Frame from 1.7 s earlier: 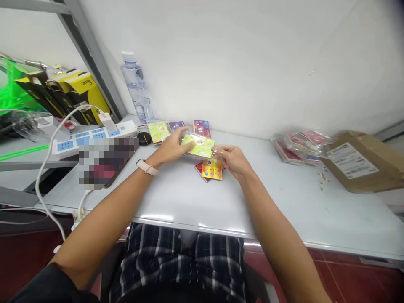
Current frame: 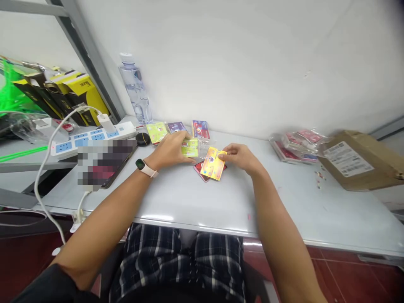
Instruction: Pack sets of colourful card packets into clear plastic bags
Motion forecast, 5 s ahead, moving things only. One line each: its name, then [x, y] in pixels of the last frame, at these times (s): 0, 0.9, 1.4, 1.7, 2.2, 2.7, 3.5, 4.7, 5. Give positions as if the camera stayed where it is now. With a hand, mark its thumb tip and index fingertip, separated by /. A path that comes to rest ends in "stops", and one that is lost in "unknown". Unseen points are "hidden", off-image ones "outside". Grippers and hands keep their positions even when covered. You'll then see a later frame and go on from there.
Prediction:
yellow card packet: [213, 163] [221, 154] [225, 135] [215, 139] [218, 136] [213, 140] [198, 146] [189, 146] [189, 146]
right hand: [217, 157]/[223, 155] [228, 150]/[233, 154] [233, 133]/[238, 141] [223, 137]/[226, 143] [226, 135]/[229, 143] [223, 138]/[226, 144] [213, 143]/[213, 151] [216, 155]/[223, 156] [216, 158]/[222, 158]

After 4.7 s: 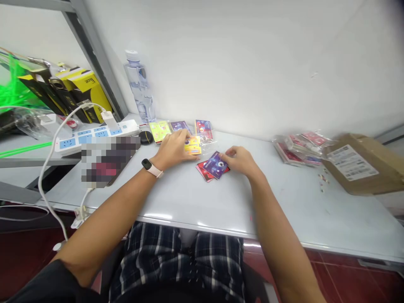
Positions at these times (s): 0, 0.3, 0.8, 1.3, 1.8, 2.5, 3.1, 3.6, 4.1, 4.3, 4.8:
purple card packet: [217, 165] [215, 165] [216, 161] [233, 131] [211, 144] [193, 145] stops
red card packet: [205, 173] [205, 173] [205, 173] [205, 173] [205, 173] [213, 168] [211, 168] [211, 169] [215, 165] [223, 151] [229, 141]
right hand: [219, 155]/[226, 156] [219, 158]/[225, 159] [220, 152]/[227, 151] [241, 132]/[250, 137] [219, 140]/[225, 143] [216, 160]/[227, 161] [213, 164]/[221, 160] [212, 168]/[218, 160] [215, 157]/[222, 150] [230, 140]/[236, 138] [235, 135]/[246, 137]

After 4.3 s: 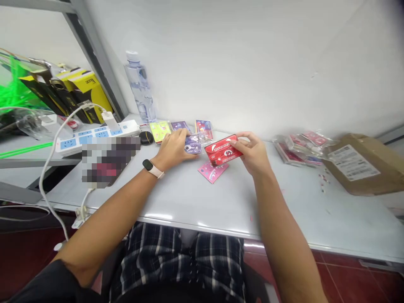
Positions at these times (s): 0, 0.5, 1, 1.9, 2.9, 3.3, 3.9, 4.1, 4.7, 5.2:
red card packet: [223, 151] [229, 141] [225, 142] [196, 148] [195, 145] [194, 144] [193, 143] [193, 143] hidden hidden
pink card packet: [213, 171] [213, 171] [213, 171] [213, 171] [215, 164] [234, 133] [221, 141] [221, 141] [202, 144] [196, 147]
right hand: [231, 140]/[237, 138] [236, 135]/[246, 137] [233, 136]/[243, 138] [225, 140]/[219, 143] [220, 156]/[227, 153] [244, 131]/[250, 133] [231, 138]/[239, 138] [230, 138]/[238, 139] [214, 144]/[212, 140] [213, 146]/[208, 144]

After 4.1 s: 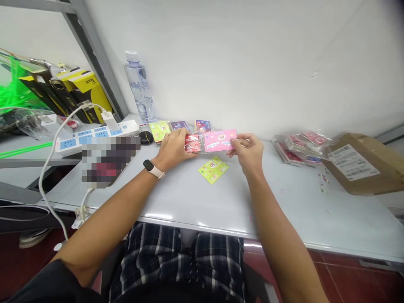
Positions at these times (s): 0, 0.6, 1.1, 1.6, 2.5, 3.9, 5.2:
pink card packet: [220, 141] [201, 144] [195, 147] [194, 143] [193, 144] hidden hidden
green card packet: [213, 170] [213, 170] [213, 170] [212, 170] [223, 140] [197, 146] hidden
left hand: [197, 154]/[191, 138] [198, 157]/[192, 140] [198, 157]/[193, 140] [197, 155]/[191, 138] [196, 155]/[191, 139] [199, 157]/[196, 139] [206, 148]/[190, 123]
right hand: [229, 138]/[237, 139] [213, 144]/[212, 140] [212, 146]/[207, 144] [214, 170]/[223, 164] [227, 139]/[233, 139] [207, 149]/[204, 149] [227, 141]/[230, 128]

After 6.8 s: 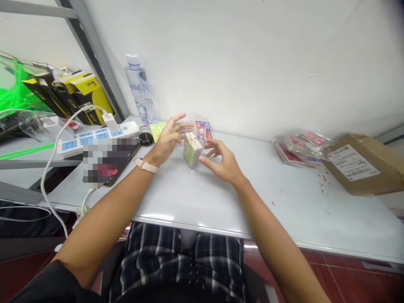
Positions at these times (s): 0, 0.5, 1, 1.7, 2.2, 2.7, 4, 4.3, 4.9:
clear bag of card packets with green face: [193, 150] [194, 149] [202, 156] [201, 157] [201, 157] [201, 158] [183, 128] [173, 121] [173, 121]
left hand: [183, 139]/[187, 116] [196, 145]/[198, 130] [202, 144]/[203, 131] [200, 146]/[197, 150] [206, 152]/[192, 150] [204, 153]/[190, 138] [176, 123]/[168, 121] [175, 128]/[163, 117] [179, 135]/[174, 118]
right hand: [198, 160]/[205, 142] [198, 159]/[202, 142] [215, 143]/[211, 141] [215, 151]/[208, 149] [207, 153]/[210, 142] [206, 154]/[208, 147] [213, 142]/[214, 142] [215, 141]/[215, 142] [279, 136]/[276, 141]

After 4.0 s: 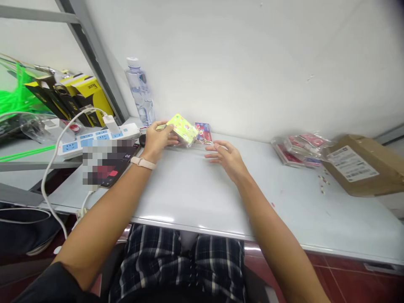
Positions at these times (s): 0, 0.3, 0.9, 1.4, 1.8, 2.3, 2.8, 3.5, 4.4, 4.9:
clear bag of card packets with green face: [182, 130] [173, 122] stops
clear bag of red card packets: [312, 140] [312, 140] [312, 140] [312, 140] [312, 140] [311, 131] [249, 115] [201, 148] [198, 149] [200, 151]
clear bag of red card packets: [295, 143] [295, 143] [295, 143] [295, 143] [297, 142] [298, 141] [238, 134] [210, 163] [212, 168] [212, 168]
left hand: [176, 124]/[168, 122] [175, 130]/[163, 118] [179, 136]/[174, 120] [200, 154]/[204, 152] [202, 157]/[205, 155] [201, 156]/[205, 154] [206, 151]/[204, 134] [207, 156]/[202, 139] [205, 159]/[204, 139] [202, 162]/[209, 142]
right hand: [213, 143]/[213, 144] [215, 143]/[215, 143] [278, 137]/[275, 142] [297, 144]/[285, 148] [296, 145]/[288, 147] [288, 142]/[287, 143] [241, 138]/[243, 143] [211, 170]/[211, 174] [215, 148]/[217, 153] [210, 154]/[213, 153]

